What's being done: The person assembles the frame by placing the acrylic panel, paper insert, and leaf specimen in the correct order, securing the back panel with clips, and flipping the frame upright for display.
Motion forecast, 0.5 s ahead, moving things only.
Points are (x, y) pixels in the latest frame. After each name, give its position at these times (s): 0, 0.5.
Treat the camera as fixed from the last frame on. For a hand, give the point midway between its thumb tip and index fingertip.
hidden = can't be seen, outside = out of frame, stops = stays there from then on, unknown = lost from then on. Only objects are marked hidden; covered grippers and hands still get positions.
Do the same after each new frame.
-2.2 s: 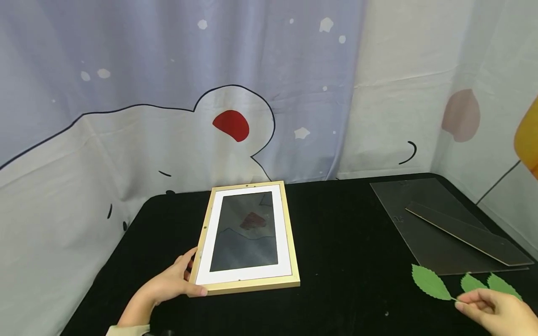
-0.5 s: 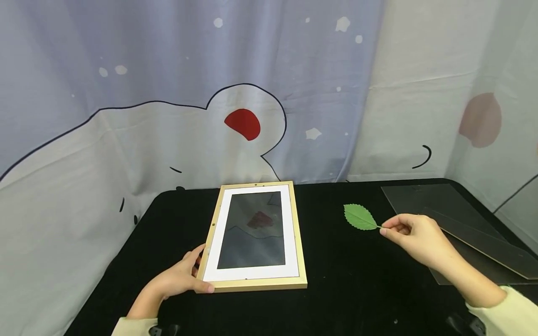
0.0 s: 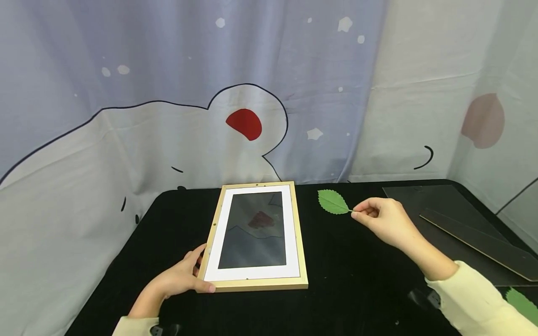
green leaf: (333, 202) (312, 192)
right hand: (350, 213) (329, 202)

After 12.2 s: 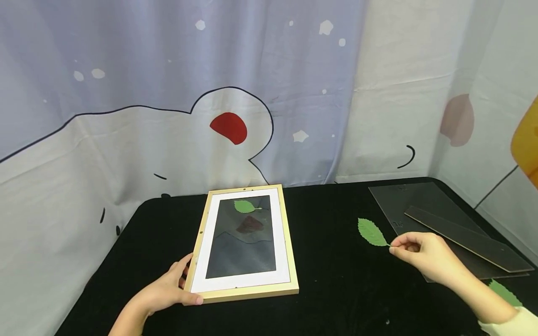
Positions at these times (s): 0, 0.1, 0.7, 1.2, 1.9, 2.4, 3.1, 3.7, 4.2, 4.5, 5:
green leaf: (372, 232) (368, 230) (343, 220) (316, 214) (282, 209) (259, 206) (247, 208) (244, 213) (243, 217) stops
right hand: (386, 248) (382, 247) (358, 234) (331, 227) (297, 220) (274, 215) (262, 216) (258, 219) (256, 223) stops

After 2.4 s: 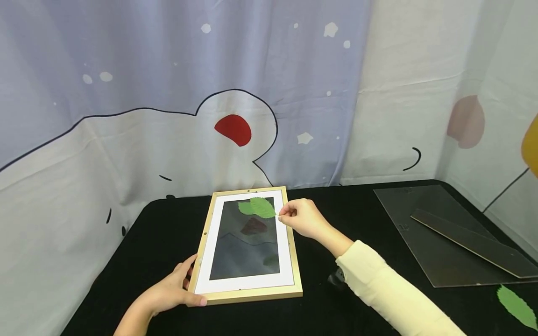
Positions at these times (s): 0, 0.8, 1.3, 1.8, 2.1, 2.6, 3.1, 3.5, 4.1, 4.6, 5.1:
green leaf: (263, 208) (251, 210) (248, 215) (247, 218) (246, 220) stops
right hand: (278, 217) (265, 217) (261, 221) (260, 224) (259, 226) (259, 227) (259, 226) (259, 226) (259, 225) (276, 217) (328, 220)

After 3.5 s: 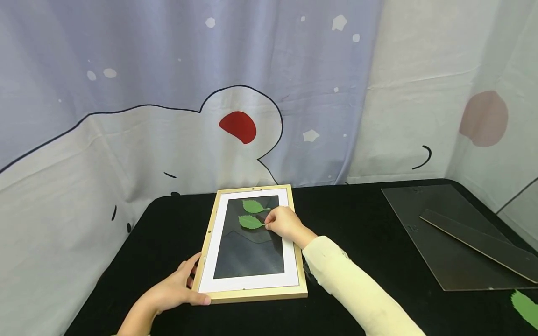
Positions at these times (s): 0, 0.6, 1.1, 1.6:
right hand: (264, 225) (263, 224) (281, 217) (334, 221)

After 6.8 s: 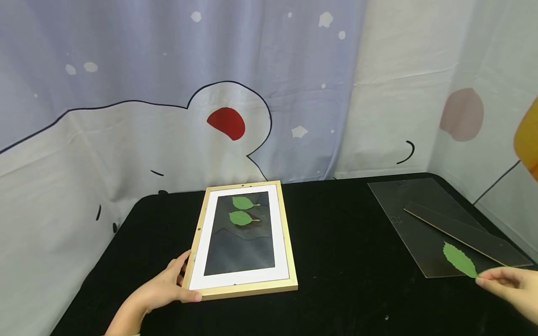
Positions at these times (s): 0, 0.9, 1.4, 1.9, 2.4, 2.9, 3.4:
green leaf: (460, 259) (395, 237) (358, 232) (325, 232) (297, 232) (273, 230) (252, 234)
right hand: (470, 276) (406, 253) (369, 245) (338, 242) (309, 242) (286, 238) (266, 240)

